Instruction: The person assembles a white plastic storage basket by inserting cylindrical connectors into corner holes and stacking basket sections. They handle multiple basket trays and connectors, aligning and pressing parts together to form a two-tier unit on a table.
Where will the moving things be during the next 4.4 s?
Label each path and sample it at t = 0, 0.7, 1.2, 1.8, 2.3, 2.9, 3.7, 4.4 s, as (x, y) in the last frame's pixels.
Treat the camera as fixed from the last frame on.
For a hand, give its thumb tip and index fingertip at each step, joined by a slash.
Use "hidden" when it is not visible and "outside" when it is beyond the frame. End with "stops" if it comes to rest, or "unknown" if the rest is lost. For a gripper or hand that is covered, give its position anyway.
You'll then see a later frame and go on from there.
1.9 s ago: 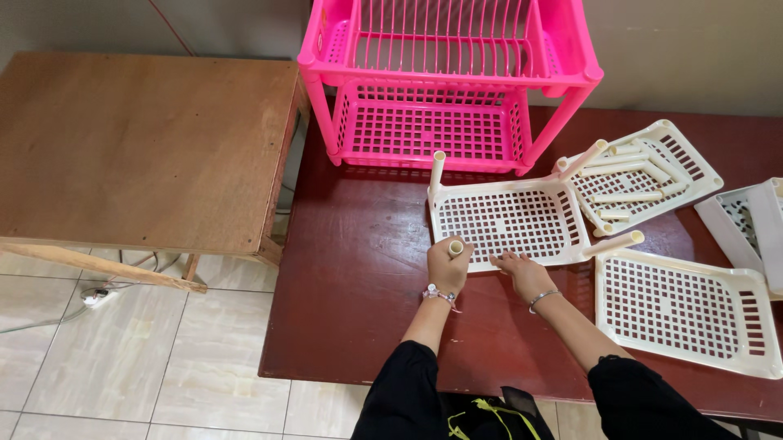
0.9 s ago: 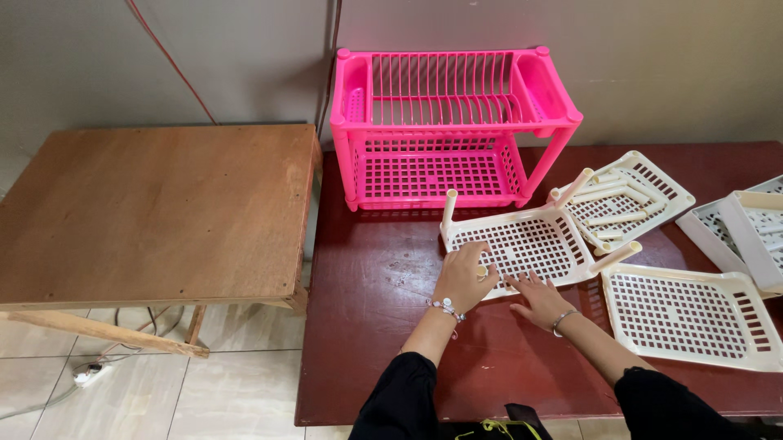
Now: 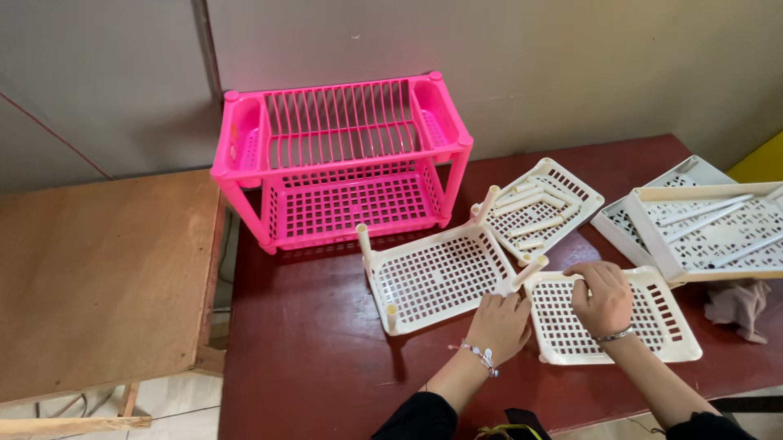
white lattice tray with slotted end: (538, 210) (556, 213) (579, 186) (664, 224) (701, 267) (681, 272) (615, 204) (448, 247)
bunch of white tubes: (532, 210) (543, 214) (565, 184) (639, 218) (639, 274) (624, 305) (606, 345) (606, 345)
left hand: (526, 328)/(526, 305) (539, 308)/(532, 298) (546, 309)/(537, 298) (548, 302)/(541, 291) (552, 301)/(546, 292) (548, 302)/(545, 301) (458, 252)/(463, 240) (375, 276)/(360, 257)
right hand: (581, 278)/(569, 271) (573, 255)/(561, 245) (588, 232)/(572, 226) (676, 280)/(652, 271) (700, 314)/(662, 307) (653, 266)/(623, 259) (630, 245)/(597, 234) (518, 229)/(534, 193)

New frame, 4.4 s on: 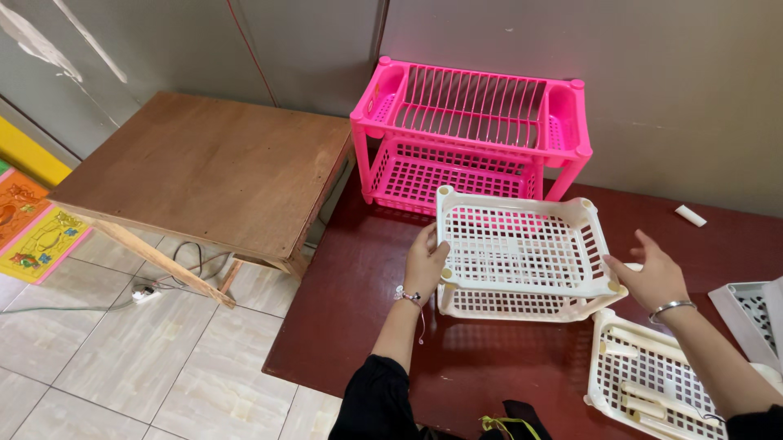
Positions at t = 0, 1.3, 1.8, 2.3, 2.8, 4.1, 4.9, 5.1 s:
white lattice base tray with posts: (508, 303) (508, 303) (508, 303) (508, 303) (508, 303) (523, 323) (508, 318) (503, 315)
white lattice tray with slotted end: (524, 244) (528, 246) (522, 248) (512, 251) (527, 249) (531, 262) stops
left hand: (446, 244)/(439, 224) (452, 251)/(440, 230) (589, 316)/(588, 286) (591, 323)/(598, 304) (603, 307)/(596, 298) (496, 213)/(499, 197) (453, 204)/(447, 221) (453, 204)/(449, 219)
right hand: (605, 256)/(639, 228) (632, 249)/(626, 243) (643, 284)/(607, 294) (577, 333)/(578, 324) (601, 295)/(600, 273) (600, 246)/(601, 223) (599, 230)/(605, 223) (591, 225)/(607, 207)

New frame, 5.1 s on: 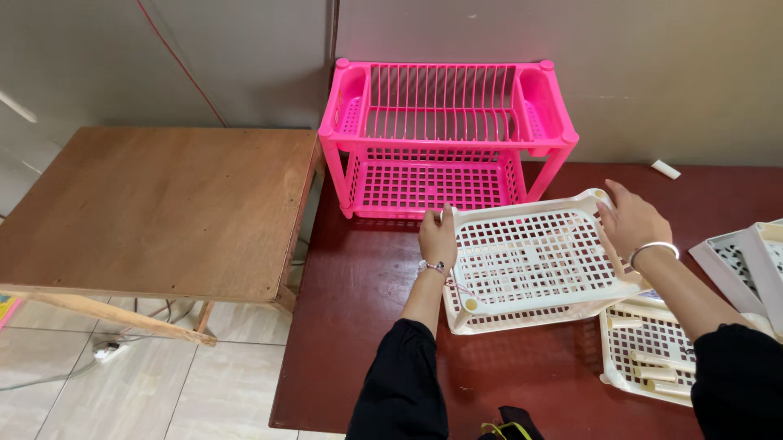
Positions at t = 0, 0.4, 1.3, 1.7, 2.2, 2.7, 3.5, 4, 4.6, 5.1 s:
white lattice base tray with posts: (524, 314) (505, 307) (484, 295) (484, 295) (484, 295) (484, 295) (484, 295) (524, 302) (527, 291) (526, 304)
white lattice tray with slotted end: (538, 254) (545, 254) (542, 252) (546, 251) (546, 254) (549, 250) (531, 264) (540, 269) (534, 264) (529, 271)
white tube post: (461, 320) (451, 319) (443, 317) (443, 317) (443, 317) (443, 317) (443, 317) hidden hidden hidden
left hand: (449, 205)/(445, 220) (448, 204)/(445, 216) (458, 211)/(448, 213) (445, 211)/(459, 221) (448, 248)/(449, 235) (446, 246)/(444, 227) (439, 223)/(438, 207) (468, 216)/(439, 210) (464, 212)/(443, 212) (464, 197)/(450, 196)
right hand: (596, 206)/(606, 184) (470, 277)/(472, 243) (454, 271)/(465, 234) (456, 274)/(473, 235) (425, 192)/(439, 210) (415, 205)/(427, 231) (584, 210)/(589, 200) (650, 245)/(641, 285) (633, 250)/(631, 262) (612, 187)/(603, 231)

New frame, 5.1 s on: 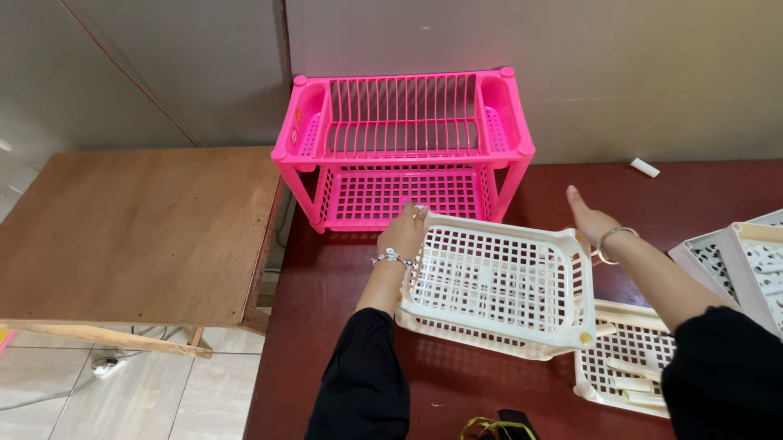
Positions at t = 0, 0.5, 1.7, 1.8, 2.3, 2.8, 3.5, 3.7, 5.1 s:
white lattice base tray with posts: (477, 320) (478, 321) (498, 316) stops
white lattice tray with slotted end: (495, 280) (494, 278) (499, 257) (503, 259) (509, 259) stops
long white tube: (615, 239) (615, 239) (602, 233) (629, 218) (667, 180) (626, 175) (617, 177) (617, 173) (604, 175)
left hand: (424, 209)/(414, 208) (425, 209)/(414, 207) (415, 216)/(400, 210) (420, 215)/(405, 209) (550, 211)/(538, 197) (546, 224)/(550, 204) stops
right hand: (574, 190)/(571, 234) (550, 204)/(562, 229) (615, 244)/(612, 228) (630, 226)/(626, 205) (663, 181)/(664, 168) (620, 164)/(635, 163) (605, 174)/(624, 170) (607, 167)/(624, 167) (602, 185)/(594, 172)

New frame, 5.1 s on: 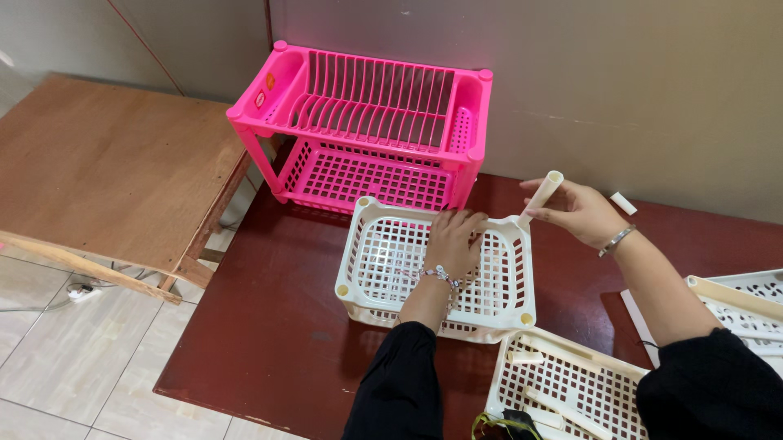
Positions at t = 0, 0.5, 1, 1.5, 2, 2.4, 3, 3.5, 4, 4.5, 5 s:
white lattice tray with slotted end: (437, 264) (435, 264) (437, 263) (435, 263) (439, 266) (436, 264) (424, 271) (422, 266) (421, 265) (425, 269) (407, 268)
long white tube: (563, 354) (563, 354) (563, 354) (563, 354) (555, 354) (549, 354) (559, 323) (525, 322) (521, 323) (521, 326) (512, 323)
left hand: (479, 238)/(483, 217) (479, 240)/(483, 216) (480, 237)/(483, 215) (478, 240)/(483, 218) (475, 232)/(477, 216) (459, 237)/(468, 226) (347, 240)/(351, 211) (344, 239)/(348, 210) (346, 239)/(351, 209) (346, 246)/(355, 210) (487, 343)/(498, 297)
right hand: (533, 207)/(531, 192) (529, 207)/(535, 180) (524, 206)/(539, 180) (524, 214)/(535, 201) (522, 372)/(522, 351) (559, 372)/(566, 352) (576, 339)/(584, 310) (527, 324)/(547, 312) (522, 328)/(536, 314) (533, 319)/(552, 320) (519, 307)/(540, 316)

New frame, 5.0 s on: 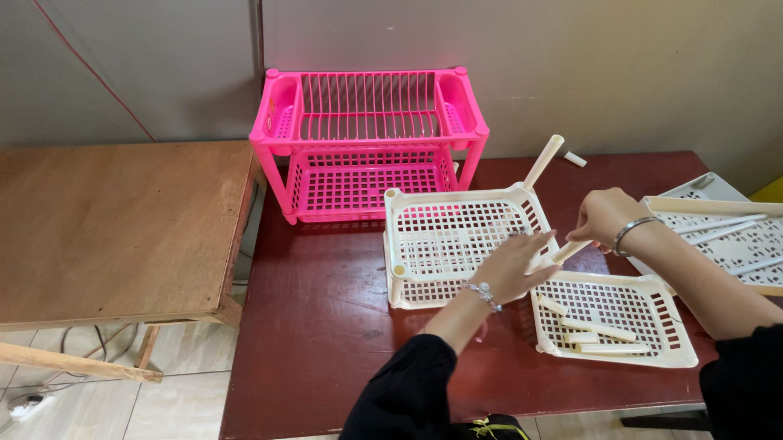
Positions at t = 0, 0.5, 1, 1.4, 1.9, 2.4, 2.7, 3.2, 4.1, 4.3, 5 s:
long white tube: (573, 248) (578, 229) (568, 238) (569, 237) (578, 230) (576, 232) (575, 234) (579, 229) (586, 233) (591, 234) (626, 241)
left hand: (560, 269)/(554, 233) (572, 252)/(566, 242) (568, 275)/(561, 244) (566, 275)/(559, 245) (569, 262)/(565, 253) (562, 259)/(566, 250) (562, 253)/(565, 242) (565, 255)/(565, 248) (574, 263)/(562, 241) (574, 263)/(564, 256) (568, 258)/(564, 248)
right hand: (569, 238)/(587, 239) (571, 240)/(568, 222) (573, 238)/(573, 228) (567, 230)/(581, 232) (583, 238)/(571, 217) (579, 241)/(577, 216) (577, 240)/(582, 226) (571, 236)/(575, 223) (576, 243)/(574, 217) (577, 244)/(574, 230) (588, 244)/(581, 228)

